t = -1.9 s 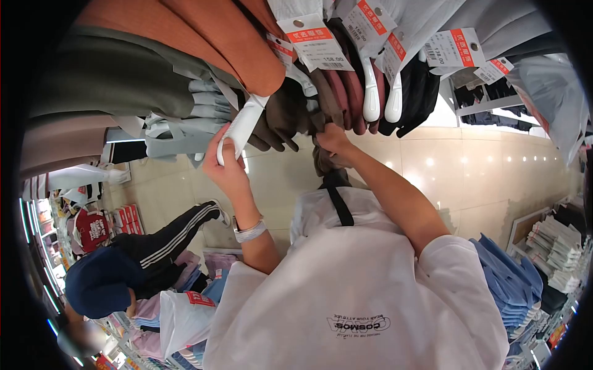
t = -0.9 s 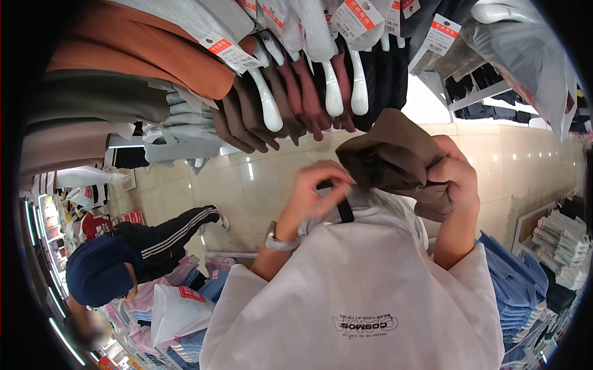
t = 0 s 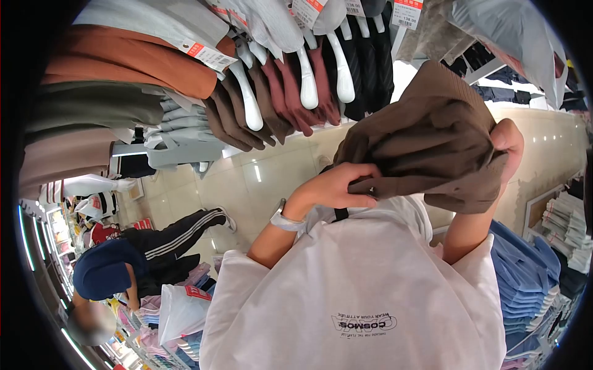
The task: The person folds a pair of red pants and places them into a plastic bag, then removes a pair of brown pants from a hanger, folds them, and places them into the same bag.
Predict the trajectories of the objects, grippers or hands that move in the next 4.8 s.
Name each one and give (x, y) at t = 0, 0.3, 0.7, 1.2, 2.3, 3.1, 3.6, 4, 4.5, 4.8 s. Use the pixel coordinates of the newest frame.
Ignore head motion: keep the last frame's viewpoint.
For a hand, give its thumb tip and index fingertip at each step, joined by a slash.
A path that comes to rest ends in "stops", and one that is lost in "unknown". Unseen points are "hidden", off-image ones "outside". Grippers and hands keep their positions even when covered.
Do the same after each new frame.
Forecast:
brown pants: (426, 148) (385, 133) (343, 155) (345, 146) (352, 151) (363, 147) (363, 146) stops
left hand: (376, 204)/(372, 188) (375, 209)/(368, 211) (373, 188)/(364, 190) (362, 175)/(354, 184) (348, 194)/(337, 197) (360, 178)/(357, 172) (358, 178)/(355, 172) (367, 176)/(359, 184) (367, 167)/(361, 177) (365, 170)/(359, 178)
right hand: (495, 133)/(451, 103) (429, 95)/(411, 93) (368, 166)/(372, 185) (376, 159)/(367, 166) (371, 158)/(375, 167) (371, 185)/(379, 185) (376, 184)/(376, 180) (368, 185)/(380, 179) (374, 179)/(375, 168) (373, 177)/(376, 174)

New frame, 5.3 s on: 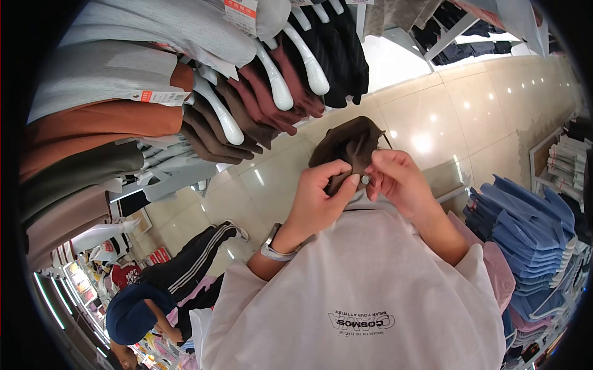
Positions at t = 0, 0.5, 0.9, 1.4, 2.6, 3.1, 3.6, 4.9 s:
brown pants: (348, 148) (359, 150) (364, 141) (356, 144) (356, 144) (365, 138) (367, 138) (360, 142)
left hand: (356, 177)/(350, 183) (340, 196)/(341, 187) (329, 184)/(323, 178) (349, 188)/(351, 182) (349, 180)/(347, 176) (375, 181)/(371, 182) (370, 170)/(365, 181) (365, 167)/(364, 173)
right hand: (374, 156)/(376, 173) (383, 150)/(382, 156) (397, 138)/(394, 142) (375, 171)/(380, 172) (372, 182)/(369, 179) (378, 183)/(385, 172) (382, 184)/(385, 164) (378, 168)/(375, 164)

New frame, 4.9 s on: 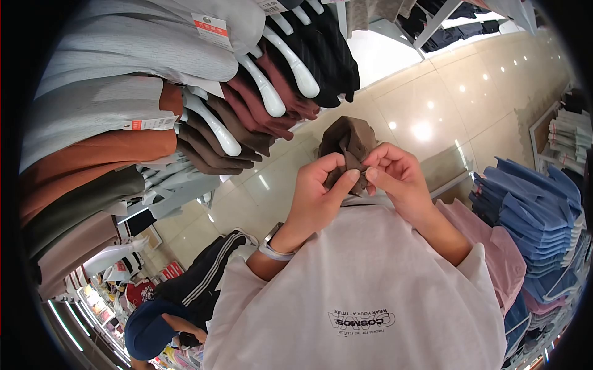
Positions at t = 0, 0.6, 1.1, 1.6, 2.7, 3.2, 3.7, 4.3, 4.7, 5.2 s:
brown pants: (348, 146) (348, 150) (368, 164) (363, 151) (359, 151) (352, 155) (347, 159) (351, 163) (357, 168) (360, 183)
left hand: (356, 171)/(355, 177) (361, 182)/(352, 187) (345, 207)/(349, 191) (351, 196)/(346, 195) (362, 180)/(355, 184) (350, 174)/(352, 176) (363, 190)/(364, 195) (363, 192)/(357, 201) (361, 201)/(353, 207) (349, 233)/(349, 227)
right hand: (369, 170)/(366, 166) (384, 165)/(380, 150) (409, 169)/(402, 164) (397, 155)/(390, 143) (376, 189)/(376, 166) (375, 184)/(371, 166) (379, 194)/(370, 167) (369, 199)/(371, 184) (410, 177)/(405, 172) (424, 199)/(428, 186)

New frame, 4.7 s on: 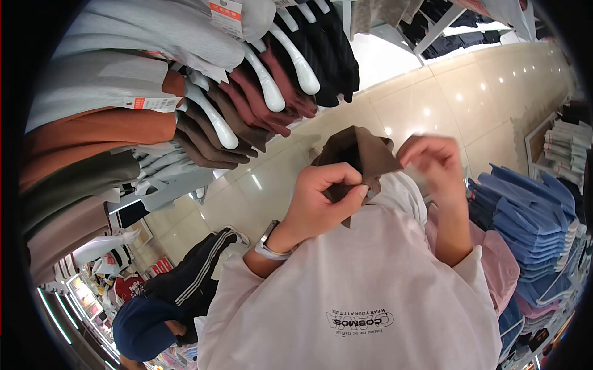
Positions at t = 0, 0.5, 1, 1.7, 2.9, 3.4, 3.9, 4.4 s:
brown pants: (358, 155) (360, 170) (357, 179) (416, 128) (503, 106) (490, 98) (488, 99) (503, 127)
left hand: (361, 188)/(353, 194) (348, 221)/(348, 214) (306, 190)/(290, 169) (352, 140)/(344, 114) (476, 116)/(459, 120) (490, 121)/(485, 128) (490, 113)/(486, 123) (493, 126)/(496, 114)
right hand: (409, 168)/(404, 161) (423, 187)/(427, 176) (441, 282)/(457, 274) (482, 165)/(511, 142) (527, 115)/(538, 133) (499, 132)/(503, 126) (488, 152)/(493, 128) (505, 139)/(506, 123)

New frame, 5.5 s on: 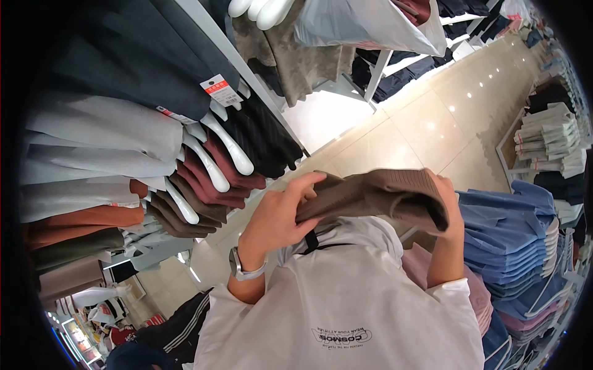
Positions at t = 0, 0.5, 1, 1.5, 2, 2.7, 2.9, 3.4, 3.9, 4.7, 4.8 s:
brown pants: (380, 196) (380, 213) (383, 195) (352, 250) (340, 245) (356, 241) (363, 279) (362, 237) (360, 198) (370, 210) (371, 215)
left hand: (329, 214)/(316, 194) (333, 230)/(330, 212) (316, 201)/(314, 194) (325, 305)/(320, 288) (254, 270)/(267, 260) (357, 257)/(371, 234) (353, 271)/(372, 250) (314, 205)/(331, 208) (320, 183)/(325, 182) (382, 196)/(394, 195) (386, 216)/(398, 217)
right hand: (404, 215)/(407, 182) (399, 234)/(399, 200) (414, 211)/(419, 194) (377, 297)/(364, 292) (349, 308)/(316, 266) (366, 322)/(320, 297) (376, 261)/(350, 254) unknown

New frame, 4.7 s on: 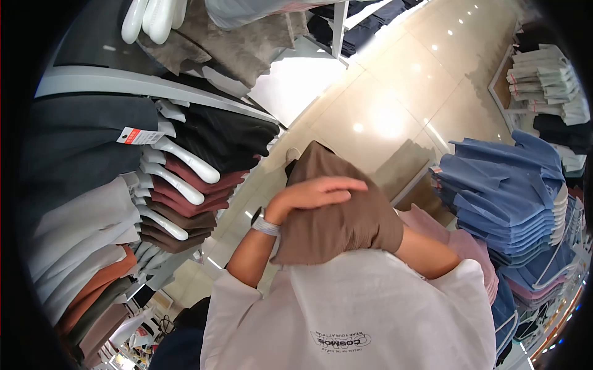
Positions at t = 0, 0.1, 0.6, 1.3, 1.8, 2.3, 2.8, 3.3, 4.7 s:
brown pants: (335, 215) (338, 220) (344, 216) (336, 232) (331, 231) (328, 232) (331, 220) (331, 197) (310, 152)
left hand: (347, 196)/(365, 188) (358, 216)/(374, 211) (359, 184)/(375, 183) (326, 245)/(337, 226) (312, 237)/(315, 214) (319, 232)/(327, 216) (283, 226)/(285, 192) (295, 185)/(301, 182) (275, 154)/(278, 134)
right hand: (333, 210)/(320, 196) (326, 223)/(312, 207) (325, 227)/(312, 209) (362, 261)/(335, 245) (381, 233)/(368, 222) (313, 206)/(293, 214) (324, 216)/(305, 220) (386, 177)/(359, 178) (355, 163)/(344, 146)

